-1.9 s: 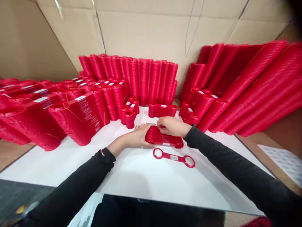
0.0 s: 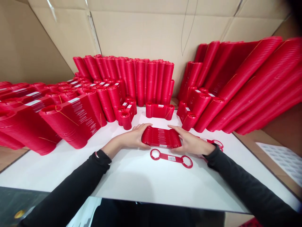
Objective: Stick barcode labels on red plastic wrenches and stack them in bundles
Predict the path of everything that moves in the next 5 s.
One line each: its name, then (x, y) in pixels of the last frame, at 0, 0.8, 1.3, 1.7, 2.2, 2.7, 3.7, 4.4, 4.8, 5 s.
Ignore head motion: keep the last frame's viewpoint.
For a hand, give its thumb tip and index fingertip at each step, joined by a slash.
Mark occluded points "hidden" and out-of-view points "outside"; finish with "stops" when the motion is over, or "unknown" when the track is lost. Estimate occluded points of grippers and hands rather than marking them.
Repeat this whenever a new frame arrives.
stack of red plastic wrenches: (161, 137) (161, 137) (162, 136) (162, 135) (162, 136) (162, 135) (166, 121) (161, 127) (159, 132) (159, 133)
left hand: (151, 149)/(153, 125) (150, 147)/(151, 128) (151, 141)/(151, 131) (151, 144)/(151, 127) (151, 144)/(152, 128) (150, 144)/(151, 128) (156, 132)/(152, 120) (157, 136)/(151, 108) (151, 141)/(151, 124) (150, 142)/(150, 125)
right hand: (172, 150)/(168, 125) (172, 150)/(169, 126) (173, 144)/(170, 129) (172, 147)/(170, 127) (172, 147)/(170, 128) (173, 148)/(170, 128) (175, 120)/(187, 102) (164, 138)/(159, 126) (169, 145)/(163, 124) (174, 143)/(169, 123)

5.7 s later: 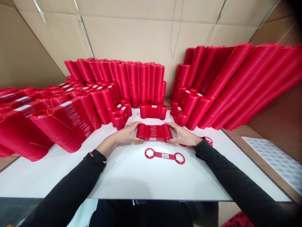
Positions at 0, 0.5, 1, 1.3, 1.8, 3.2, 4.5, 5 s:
left hand: (144, 141)/(144, 125) (144, 136)/(144, 128) (144, 138)/(145, 127) (144, 138)/(144, 127) (144, 138)/(145, 125) (143, 134)/(144, 127) (143, 143)/(144, 124) (144, 144)/(144, 122)
right hand: (167, 141)/(163, 123) (169, 138)/(163, 127) (169, 138)/(163, 127) (169, 138)/(163, 127) (169, 139)/(163, 124) (168, 135)/(163, 126) (163, 137)/(159, 130) (158, 135)/(157, 139)

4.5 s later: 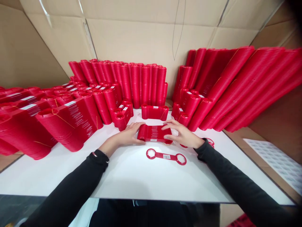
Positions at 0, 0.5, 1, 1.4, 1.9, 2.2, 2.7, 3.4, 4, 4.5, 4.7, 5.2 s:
stack of red plastic wrenches: (155, 133) (154, 134) (152, 134) (150, 136) (155, 133) (156, 133) (152, 122) (153, 122) stops
red double-ring wrench: (166, 156) (166, 156) (166, 156) (166, 156) (166, 156) (166, 156) (166, 156) (166, 156) (166, 156) (165, 156) (165, 157) (167, 148)
left hand: (145, 143)/(146, 125) (145, 144)/(145, 123) (146, 146)/(145, 122) (146, 146)/(147, 127) (147, 144)/(146, 129) (148, 141)/(147, 128) (146, 120)/(146, 126) (147, 115)/(145, 113) (150, 114)/(150, 112) (162, 158)/(163, 156) (160, 158)/(163, 154) (169, 152)/(173, 142)
right hand: (165, 137)/(161, 131) (160, 135)/(159, 139) unknown

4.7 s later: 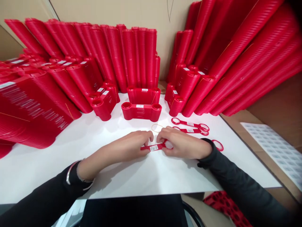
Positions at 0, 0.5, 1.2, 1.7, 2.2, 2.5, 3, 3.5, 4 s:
red double-ring wrench: (154, 148) (156, 138) (156, 130) (156, 131) (156, 133) (156, 134) (156, 134) (156, 134) (151, 135)
left hand: (147, 150)/(151, 146) (157, 145)/(162, 132) (156, 137)/(162, 122) (156, 140)/(160, 122) (155, 141)/(162, 124) (154, 142)/(162, 125) (155, 142)/(163, 125) (154, 142)/(162, 125) (151, 133)/(152, 122)
right hand: (167, 148)/(161, 146) (167, 135)/(165, 128) (162, 128)/(159, 129) (156, 135)/(156, 138) (155, 137)/(157, 141) (154, 138)/(159, 141) (154, 138)/(158, 140) (155, 138)/(158, 141) (153, 137)/(155, 144)

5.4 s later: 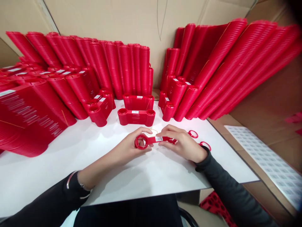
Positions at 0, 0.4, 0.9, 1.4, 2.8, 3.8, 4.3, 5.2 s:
red double-ring wrench: (158, 141) (154, 136) (152, 135) hidden hidden hidden hidden hidden
red double-ring wrench: (198, 146) (198, 146) (198, 146) (198, 146) (177, 144) (146, 128) (134, 103) hidden
red double-ring wrench: (159, 139) (155, 135) (153, 134) hidden hidden hidden hidden hidden
red double-ring wrench: (188, 134) (188, 134) (185, 131) (157, 138) (152, 136) hidden hidden hidden
left hand: (153, 148)/(152, 136) (147, 139)/(148, 135) (147, 139)/(146, 135) (150, 140)/(150, 134) (145, 134)/(146, 135) (132, 121)/(136, 125) (125, 97)/(125, 100) (131, 105)/(131, 106)
right hand: (159, 143)/(155, 137) (173, 133)/(168, 128) (180, 132)/(179, 130) (156, 142)/(152, 136) (174, 144)/(170, 146) (160, 136)/(154, 126) (149, 113)/(142, 100) (145, 115)/(141, 105)

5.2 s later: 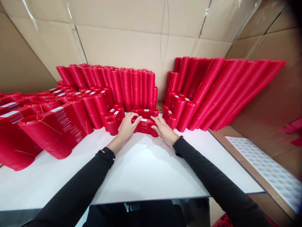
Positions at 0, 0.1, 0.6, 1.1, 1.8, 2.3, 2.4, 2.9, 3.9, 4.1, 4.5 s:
stack of red plastic wrenches: (145, 125) (145, 126) (145, 126) (146, 127) (146, 127) (145, 127) (146, 127) (146, 127) (139, 140) (98, 155) (71, 144)
thin rubber band: (158, 141) (158, 141) (158, 141) (159, 142) (167, 126) (159, 124) (158, 124) (157, 128) (148, 133) (109, 142) (81, 133)
left hand: (141, 117)/(140, 118) (141, 118)/(140, 119) (138, 118)/(137, 119) (138, 118)/(137, 120) (138, 118)/(137, 120) (138, 118)/(137, 120) (138, 118)/(137, 120) (138, 118)/(137, 120) (131, 143)/(130, 135) (91, 167)/(88, 153) (78, 151)/(72, 141)
right hand: (152, 126)/(149, 117) (152, 126)/(149, 118) (157, 125)/(157, 117) (158, 143)/(157, 145) (170, 123)/(170, 122) (155, 130)/(157, 117) (154, 129)/(157, 119) (152, 137)/(154, 124) (149, 139)/(147, 130) (131, 151)/(125, 139) (133, 155)/(125, 149)

